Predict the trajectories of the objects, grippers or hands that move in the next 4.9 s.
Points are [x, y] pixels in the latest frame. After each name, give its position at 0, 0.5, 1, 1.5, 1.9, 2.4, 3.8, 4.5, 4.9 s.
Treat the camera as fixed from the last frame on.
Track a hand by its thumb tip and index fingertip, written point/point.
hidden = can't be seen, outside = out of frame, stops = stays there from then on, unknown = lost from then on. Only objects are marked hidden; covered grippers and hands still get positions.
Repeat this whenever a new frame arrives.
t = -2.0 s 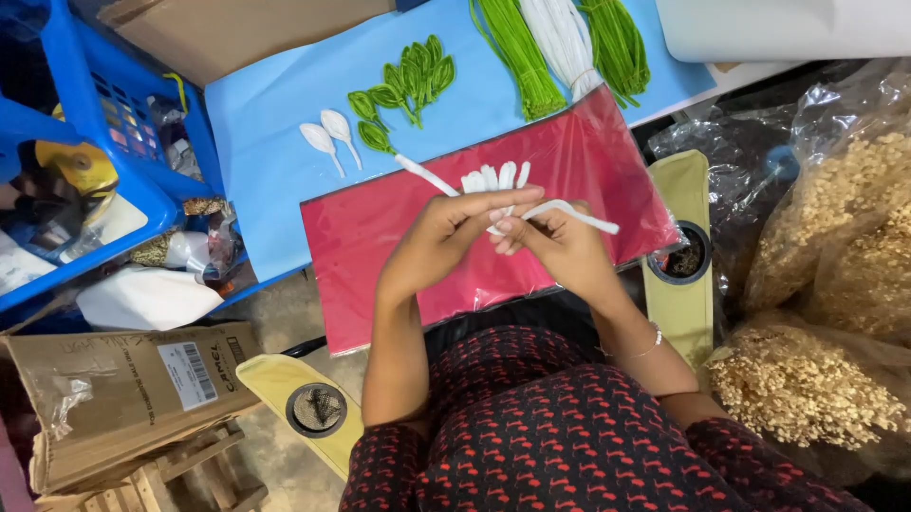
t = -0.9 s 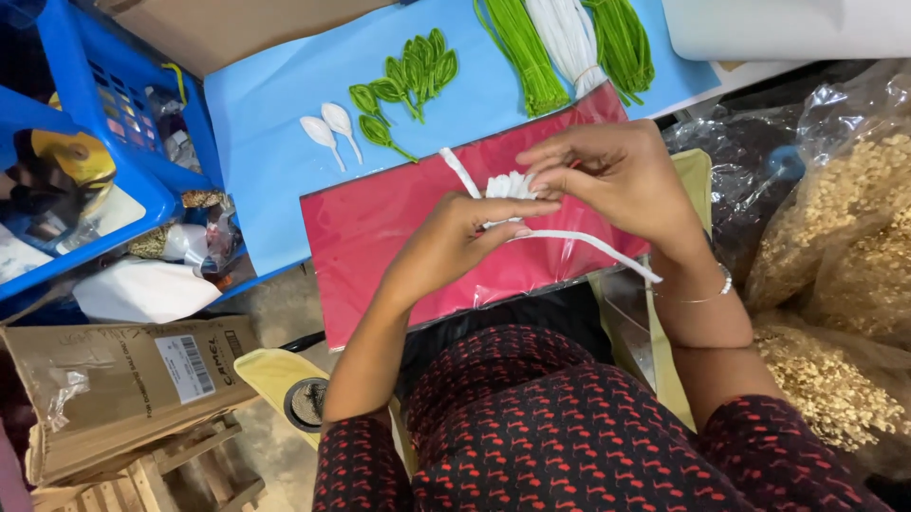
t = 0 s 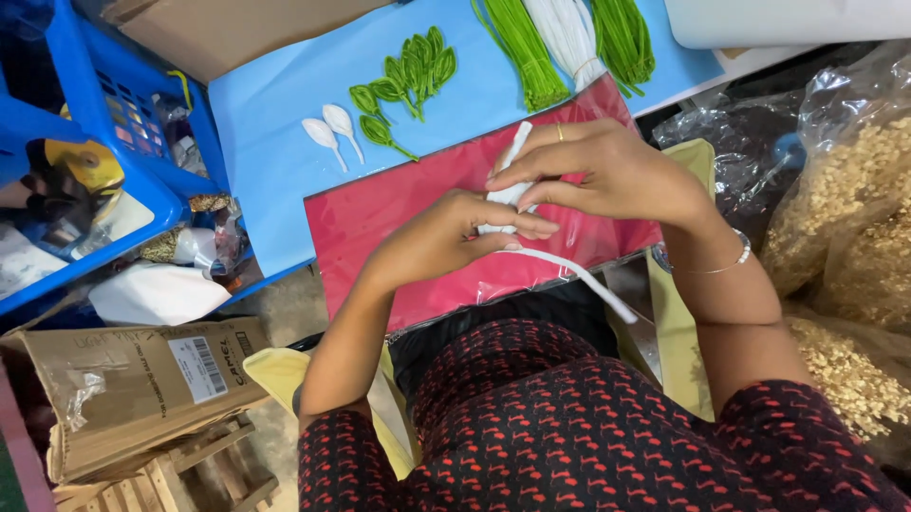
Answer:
white pipe cleaner petal: [503, 205] [500, 202] [489, 190] [467, 170] [484, 194] [474, 181] [488, 186] [483, 182] [480, 182]
left hand: [522, 248]/[559, 229] [519, 249]/[547, 222] [493, 222]/[521, 202] [481, 206]/[496, 165] [490, 234]/[507, 205] [498, 222]/[505, 183] [504, 227]/[511, 200] [501, 224]/[506, 186] [502, 226]/[510, 190]
right hand: [519, 205]/[491, 183] [514, 190]/[500, 166] [501, 187]/[496, 166] [517, 193]/[505, 174] [519, 181]/[518, 163] [512, 175]/[512, 139] [483, 181]/[488, 148] [494, 171]/[499, 138] [493, 173]/[495, 151]

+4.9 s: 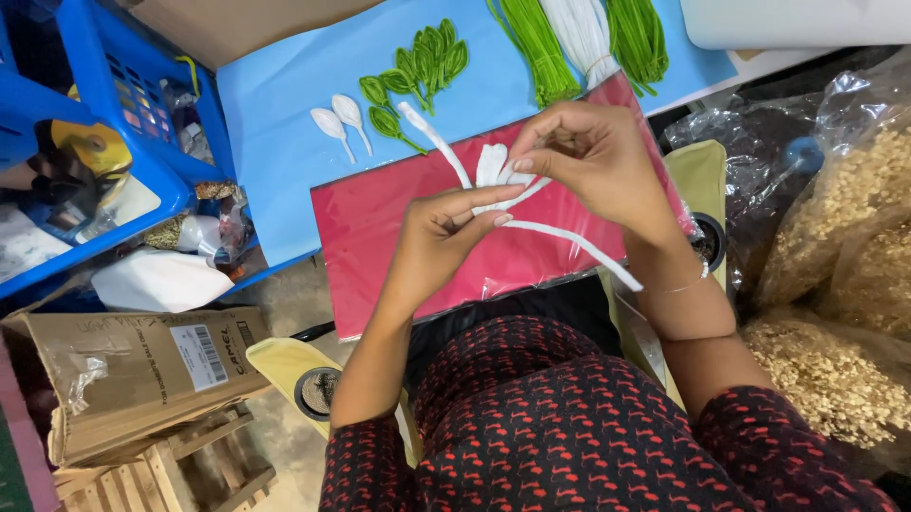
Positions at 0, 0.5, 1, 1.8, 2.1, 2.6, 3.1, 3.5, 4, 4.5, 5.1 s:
white pipe cleaner petal: [495, 176] [482, 161] [475, 165] [480, 173] [478, 185] [488, 197] [486, 199] [489, 194] [492, 183] [489, 180] [484, 177]
left hand: [516, 221]/[525, 185] [498, 193]/[500, 156] [496, 200]/[505, 166] [496, 216]/[502, 175] [511, 221]/[524, 178] [501, 239]/[521, 207] [495, 245]/[521, 204] [470, 211]/[467, 190] [507, 206]/[503, 194] [499, 221]/[513, 191] [501, 219]/[518, 186]
right hand: [508, 168]/[511, 145] [519, 146]/[519, 115] [496, 159]/[481, 125] [477, 162]/[462, 125] [482, 169]/[450, 158] [492, 207]/[450, 172] [496, 197]/[479, 171] [494, 179]/[488, 159] [502, 164]/[501, 147] [520, 181]/[492, 143] [515, 162]/[522, 125]

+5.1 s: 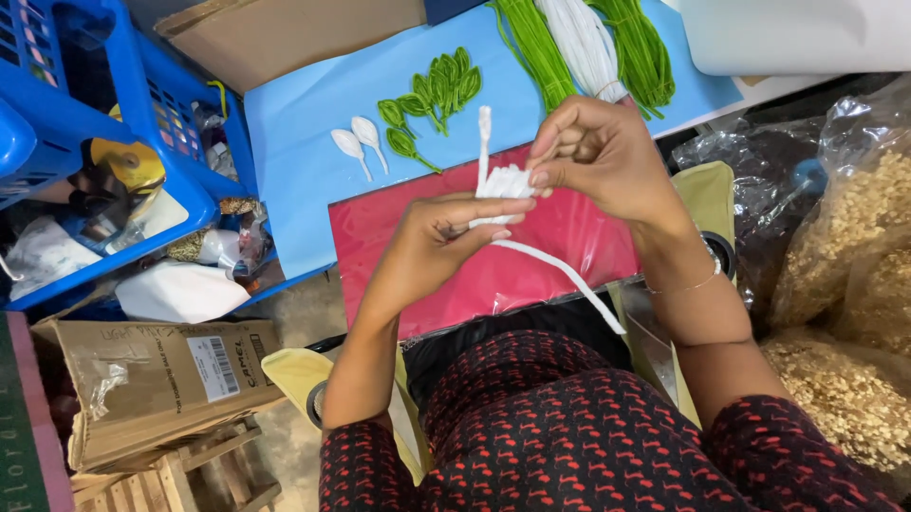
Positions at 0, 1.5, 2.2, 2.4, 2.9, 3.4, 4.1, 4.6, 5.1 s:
white pipe cleaner petal: [498, 192] [488, 212] [450, 203] [454, 204] [521, 222] [439, 80] [368, 93] [559, 201] [621, 179]
left hand: [515, 231]/[531, 201] [501, 246]/[516, 232] [470, 227]/[472, 202] [471, 230]/[475, 203] [527, 252]/[540, 231] [474, 136]/[467, 77] [413, 135]/[389, 74] [558, 249]/[577, 202] [625, 230]/[643, 171]
right hand: [528, 178]/[535, 144] [516, 180]/[495, 135] [780, 151]/[830, 100] [792, 152]/[844, 106] [803, 165]/[861, 117] [826, 172]/[905, 123] [851, 189]/outside [866, 226]/outside outside

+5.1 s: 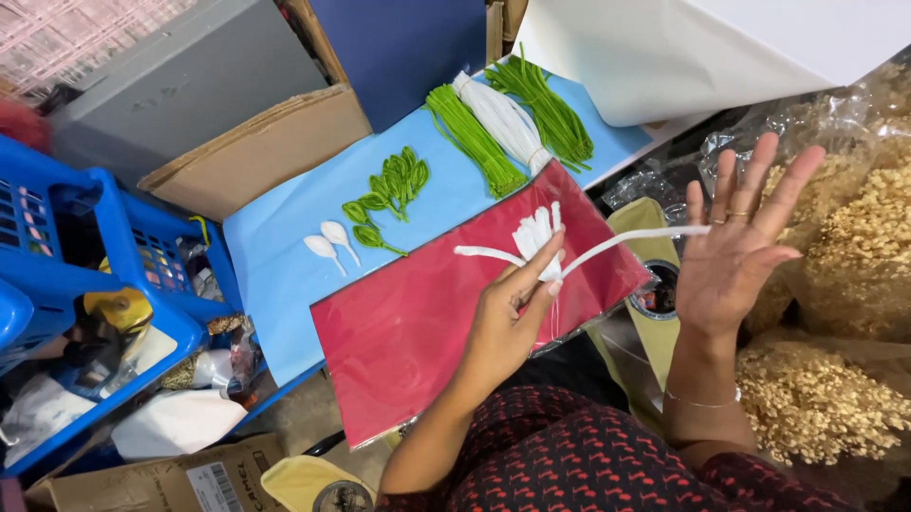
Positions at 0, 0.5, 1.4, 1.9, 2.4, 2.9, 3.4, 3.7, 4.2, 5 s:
white pipe cleaner petal: [539, 243] [415, 219] [447, 245] [465, 259] [468, 253] [465, 242] [467, 252] [467, 255] [432, 244] [482, 262]
left hand: [555, 284]/[555, 233] [468, 258]/[418, 205] [488, 264]/[459, 295] [477, 291]/[485, 265] [474, 288]/[478, 256] [476, 273]/[481, 250] [478, 285]/[485, 259] [482, 285]/[487, 257] [457, 271]/[454, 240] [498, 294]/[504, 268]
right hand: [797, 256]/[815, 161] [789, 252]/[811, 164] [461, 256]/[426, 253] [459, 191]/[452, 206] [493, 193]/[469, 142] [498, 231]/[493, 213] [492, 239]/[486, 217] [495, 239]/[482, 208] unknown

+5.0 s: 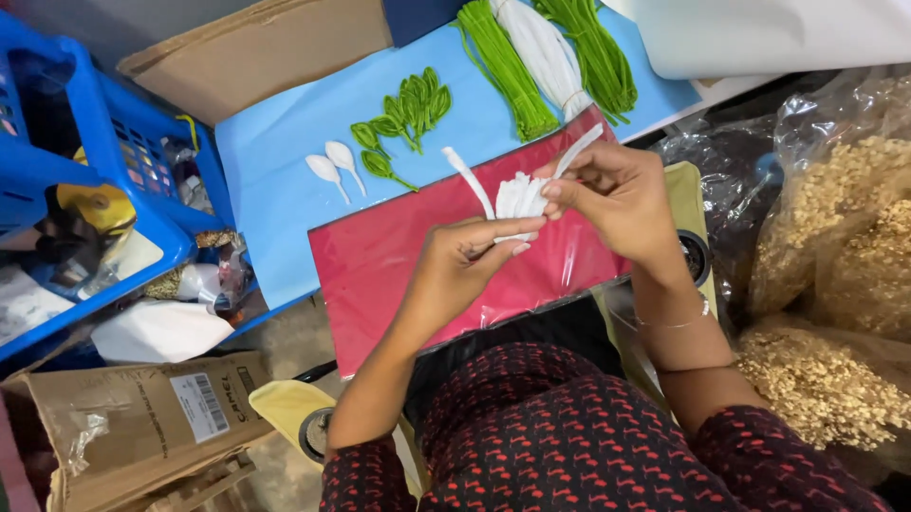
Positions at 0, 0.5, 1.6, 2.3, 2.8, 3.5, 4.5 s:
white pipe cleaner petal: [518, 208] [531, 236] [509, 218] [511, 196] [507, 199] [508, 197] [526, 245]
left hand: [533, 245]/[546, 217] [534, 262]/[553, 238] [502, 204]/[488, 191] [501, 227]/[517, 212] [519, 224]/[533, 209] [524, 219]/[533, 202] [518, 272]/[551, 257]
right hand: [547, 185]/[547, 164] [505, 212]/[498, 195] [507, 194]/[509, 179] [517, 166]/[514, 156] [513, 179]/[508, 162] [526, 179]/[525, 151] [515, 243]/[502, 226]

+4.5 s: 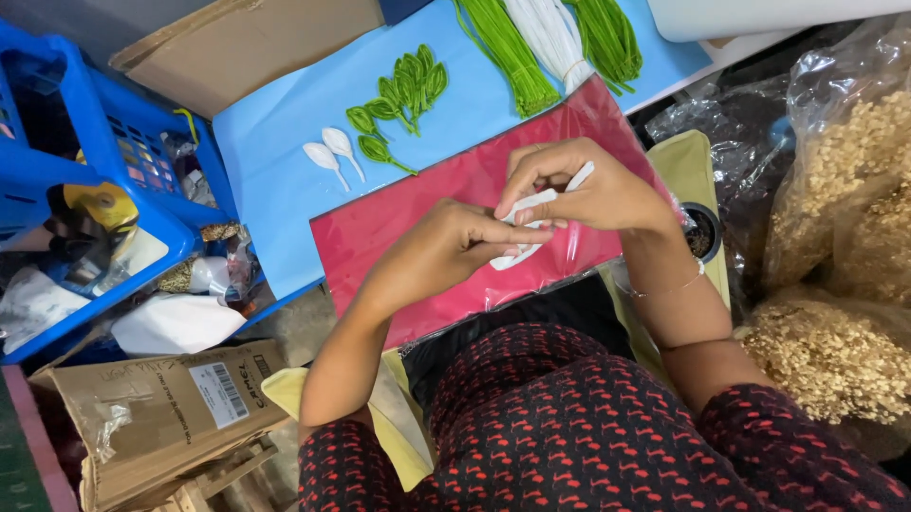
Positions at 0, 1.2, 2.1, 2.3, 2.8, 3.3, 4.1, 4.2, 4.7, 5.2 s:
white pipe cleaner petal: [522, 228] [498, 230] [499, 187] [493, 196] [502, 205] [475, 163] [510, 192] [508, 198] [496, 194] [491, 195]
left hand: [515, 255]/[548, 239] [506, 266]/[534, 245] [493, 218]/[506, 191] [508, 226]/[525, 213] [513, 234]/[523, 200] [500, 184]/[488, 144] [522, 214]/[515, 182] [522, 215]/[513, 182] [521, 216]/[510, 178] [521, 217]/[519, 198]
right hand: [510, 226]/[497, 209] [504, 227]/[491, 205] [521, 164]/[523, 152] [505, 172]/[507, 161] [581, 97]/[550, 114] [547, 178]/[534, 161] [542, 169]/[548, 162] [547, 170]/[549, 168] [541, 138]/[546, 141] [525, 179]/[520, 161]

